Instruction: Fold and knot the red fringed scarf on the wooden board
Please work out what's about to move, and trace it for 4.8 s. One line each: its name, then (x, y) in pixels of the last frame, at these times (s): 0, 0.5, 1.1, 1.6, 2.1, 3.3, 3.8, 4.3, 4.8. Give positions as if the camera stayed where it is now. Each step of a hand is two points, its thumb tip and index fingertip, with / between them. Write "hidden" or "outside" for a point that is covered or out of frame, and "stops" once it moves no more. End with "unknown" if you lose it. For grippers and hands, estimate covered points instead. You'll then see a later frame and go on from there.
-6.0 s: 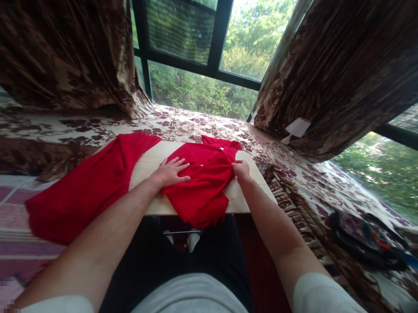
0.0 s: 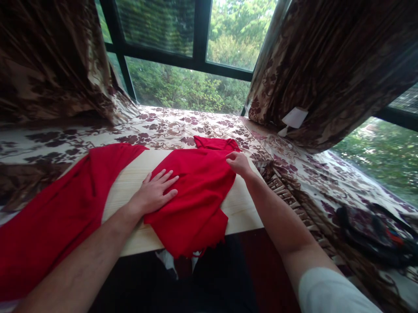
red fringed scarf: (192, 195) (192, 194) (190, 194) (192, 194) (193, 196) (191, 197) (187, 204) (186, 204) (184, 194)
left hand: (176, 190)/(179, 177) (175, 190)/(179, 178) (173, 184)/(175, 172) (177, 178)/(178, 174) (193, 178)/(192, 168) (187, 176)/(184, 160) (187, 195)/(184, 174) (171, 202)/(162, 185) (151, 177)/(151, 171)
right hand: (230, 161)/(227, 158) (224, 178)/(221, 179) (227, 190)/(224, 192) (222, 185)/(217, 186) (200, 185)/(199, 176) (197, 181)/(205, 169) (192, 191)/(202, 174) (214, 182)/(219, 169) (231, 169)/(235, 165)

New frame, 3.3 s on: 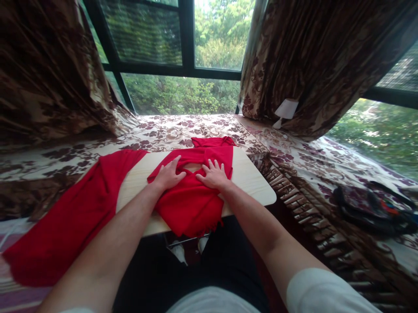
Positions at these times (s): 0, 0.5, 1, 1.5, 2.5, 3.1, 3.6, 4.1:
left hand: (185, 171)/(182, 158) (186, 188)/(182, 170) (172, 194)/(164, 182) (153, 175)/(153, 170) (159, 182)/(158, 178) stops
right hand: (195, 175)/(201, 165) (190, 183)/(199, 169) (210, 174)/(214, 163) (224, 161)/(228, 158) (226, 167)/(228, 163) (229, 169)/(230, 163) (232, 165)/(231, 159) (223, 161)/(220, 156)

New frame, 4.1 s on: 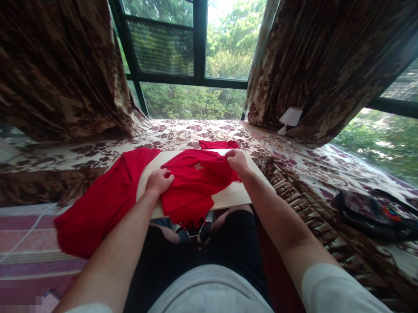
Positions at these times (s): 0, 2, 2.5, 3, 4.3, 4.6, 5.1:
red fringed scarf: (194, 183) (183, 183) (185, 186) (188, 174) (207, 187) (211, 187) (211, 187)
right hand: (228, 160)/(225, 156) (198, 182)/(201, 183) (208, 179)/(212, 176) (186, 183)/(186, 162) (216, 181)/(215, 181) (221, 173)/(222, 174) (222, 170)/(222, 169)

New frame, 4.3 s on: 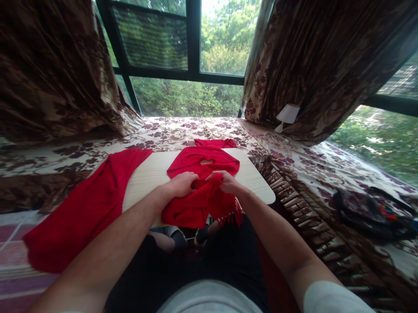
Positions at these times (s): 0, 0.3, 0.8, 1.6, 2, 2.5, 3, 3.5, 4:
red fringed scarf: (202, 191) (207, 190) (207, 191) (206, 192) (207, 187) (202, 173) (200, 173) (206, 163) (204, 160)
left hand: (195, 189)/(198, 185) (203, 188)/(204, 179) (199, 179)/(202, 178) (204, 188)/(207, 185) (198, 180)/(200, 183) (154, 166)/(157, 169) (187, 173)/(169, 156) (175, 173)/(175, 173) (149, 171)/(149, 172)
right hand: (212, 184)/(211, 184) (218, 176)/(218, 176) (219, 173)/(218, 172) (219, 175)/(219, 174) (228, 173)/(228, 171) unknown

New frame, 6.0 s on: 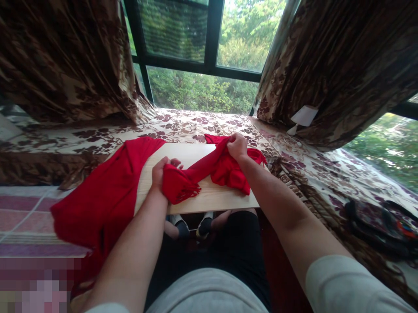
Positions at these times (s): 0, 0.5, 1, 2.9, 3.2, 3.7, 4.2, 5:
red fringed scarf: (213, 163) (214, 169) (211, 175) (209, 168) (206, 170) (213, 174) (211, 175) (199, 168)
left hand: (168, 157)/(168, 165) (173, 156)/(180, 162) (204, 173)/(202, 173) (164, 192)/(163, 185) (184, 188)/(180, 185) (201, 151)/(199, 157) unknown
right hand: (231, 142)/(229, 140) (225, 159)/(224, 162) (224, 159)/(222, 162) (220, 165)/(220, 156) (221, 163)/(220, 157) (217, 154)/(212, 148) (205, 153)/(196, 144) (210, 151)/(212, 134)

